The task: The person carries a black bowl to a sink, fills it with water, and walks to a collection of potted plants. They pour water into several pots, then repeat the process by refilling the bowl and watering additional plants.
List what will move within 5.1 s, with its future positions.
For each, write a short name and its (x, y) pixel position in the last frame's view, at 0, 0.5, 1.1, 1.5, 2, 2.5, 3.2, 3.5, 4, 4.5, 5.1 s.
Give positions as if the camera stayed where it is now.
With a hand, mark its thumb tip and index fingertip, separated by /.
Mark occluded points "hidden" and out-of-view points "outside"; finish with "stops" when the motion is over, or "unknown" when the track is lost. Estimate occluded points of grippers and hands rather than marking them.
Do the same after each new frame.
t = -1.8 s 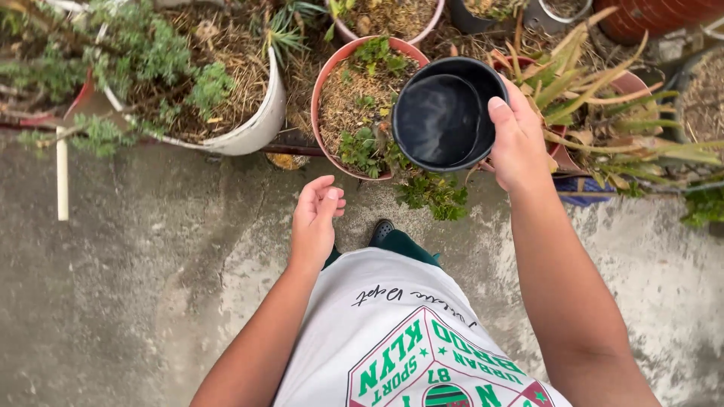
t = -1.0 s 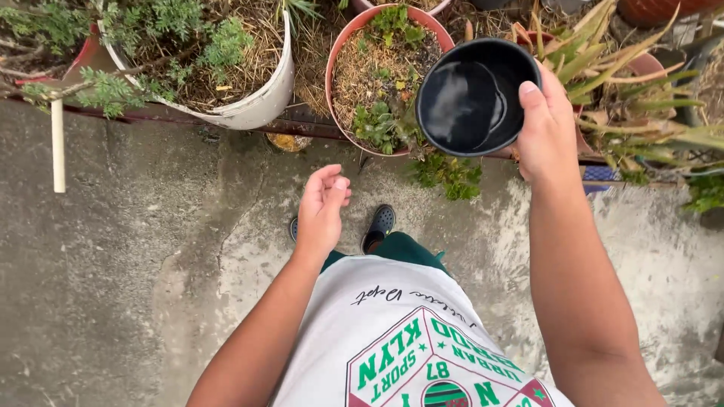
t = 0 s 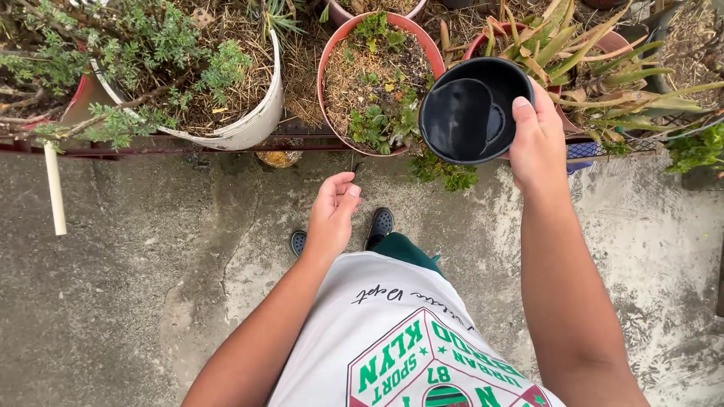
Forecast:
black bowl: (475, 111) (461, 112) (390, 172) (339, 151) (358, 132) (352, 127) (347, 71) (357, 66) (357, 64) (327, 156) (481, 115)
left hand: (356, 190)/(353, 177) (350, 190)/(348, 177) (359, 188)/(337, 161) (329, 160)/(292, 130) (356, 133)/(313, 103) (347, 130)/(302, 104) (324, 83)/(299, 34) (337, 76)/(316, 22) (333, 77)/(316, 22) (298, 171)/(283, 148) (343, 171)/(335, 161)
right hand: (529, 98)/(527, 77) (517, 98)/(512, 75) (438, 173)/(437, 159) (377, 172)/(366, 162) (382, 170)/(369, 158) (385, 164)/(371, 152) (391, 172)/(375, 157) (406, 176)/(392, 159) (421, 189)/(406, 176) (406, 181)/(392, 160) (510, 136)/(530, 95)

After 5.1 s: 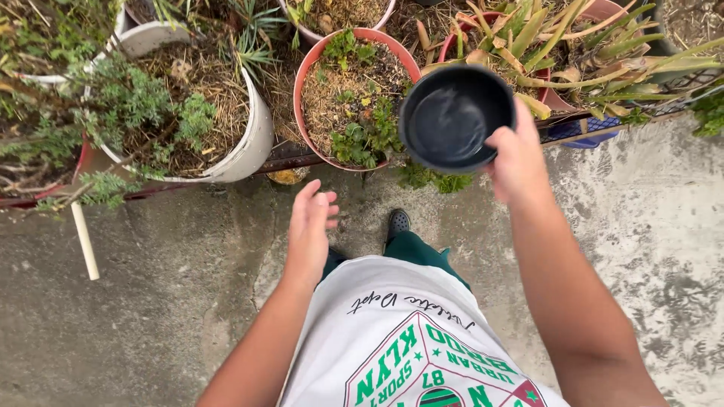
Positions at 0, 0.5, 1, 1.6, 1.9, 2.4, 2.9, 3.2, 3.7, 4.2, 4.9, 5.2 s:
black bowl: (457, 118) (446, 80) (402, 86) (400, 93) (408, 96) (452, 85) (259, 386) outside outside outside outside outside
left hand: (323, 195)/(319, 184) (318, 201)/(321, 191) (320, 200)/(322, 191) (312, 201)/(314, 191) (315, 205)/(318, 195) (320, 222)/(315, 213) outside outside outside outside outside outside
right hand: (489, 135)/(505, 89) (486, 111)/(494, 39) (440, 112)/(436, 47) (436, 123)/(436, 82) (442, 129)/(445, 88) (486, 104)/(508, 65) (274, 375)/(255, 332) outside outside outside outside outside

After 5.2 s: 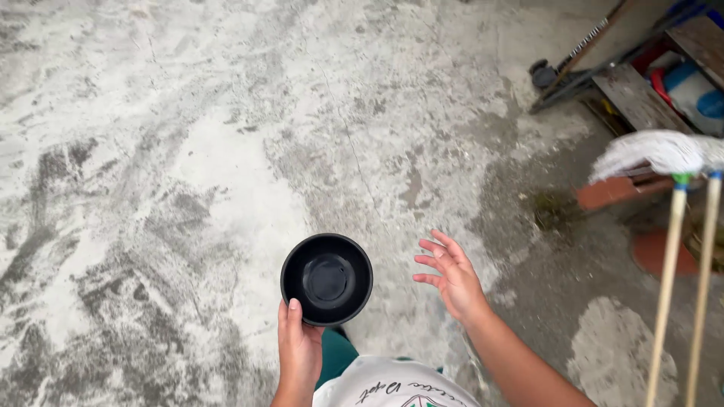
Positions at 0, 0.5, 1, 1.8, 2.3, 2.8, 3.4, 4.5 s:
black bowl: (327, 279) (341, 47) outside outside outside outside outside outside
left hand: (292, 302)/(304, 285) (311, 37)/(319, 47) outside outside outside outside outside outside
right hand: (439, 252)/(434, 233) (386, 53)/(387, 55) outside outside outside outside outside outside

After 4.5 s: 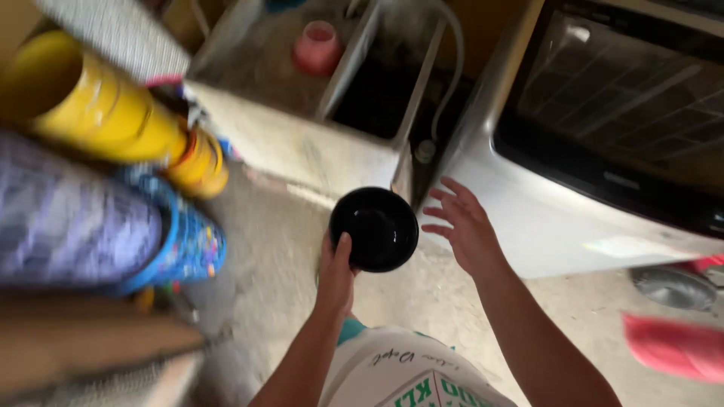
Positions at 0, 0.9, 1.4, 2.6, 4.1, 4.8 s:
black bowl: (373, 230) outside outside outside stops
left hand: (344, 233)/(332, 225) outside outside outside stops
right hand: (447, 199)/(447, 181) outside outside outside outside outside

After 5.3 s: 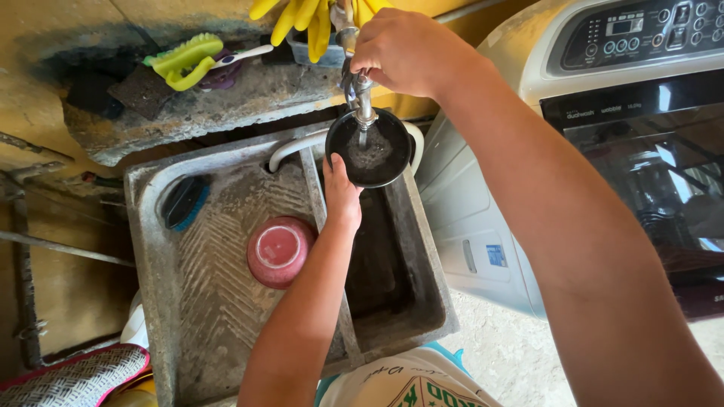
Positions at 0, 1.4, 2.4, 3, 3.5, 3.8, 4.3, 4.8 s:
black bowl: (369, 147) (459, 264) outside outside outside outside outside outside
metal faucet handle: (358, 68) (393, 79) hidden hidden hidden hidden hidden hidden
left hand: (333, 157)/(337, 145) (430, 241)/(429, 221) outside outside outside outside outside outside
right hand: (372, 68)/(360, 68) (530, 323)/(532, 297) outside outside outside outside outside outside

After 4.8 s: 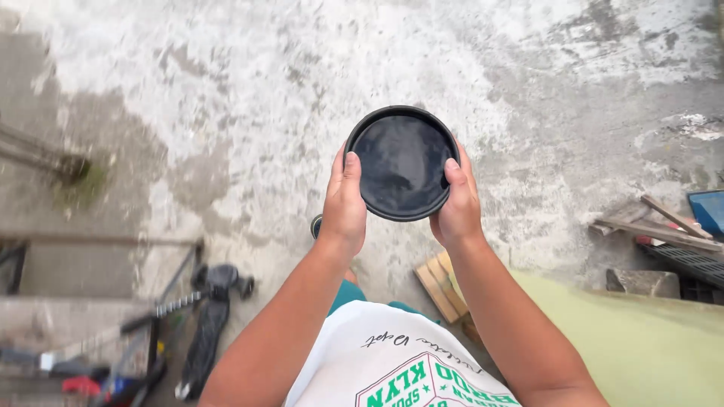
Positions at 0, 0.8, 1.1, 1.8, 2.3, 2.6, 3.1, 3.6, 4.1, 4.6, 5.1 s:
black bowl: (402, 163) outside outside outside outside outside outside outside outside outside outside
left hand: (349, 158)/(351, 136) outside outside outside outside outside outside outside outside outside outside
right hand: (453, 164)/(451, 134) outside outside outside outside outside outside outside outside outside outside

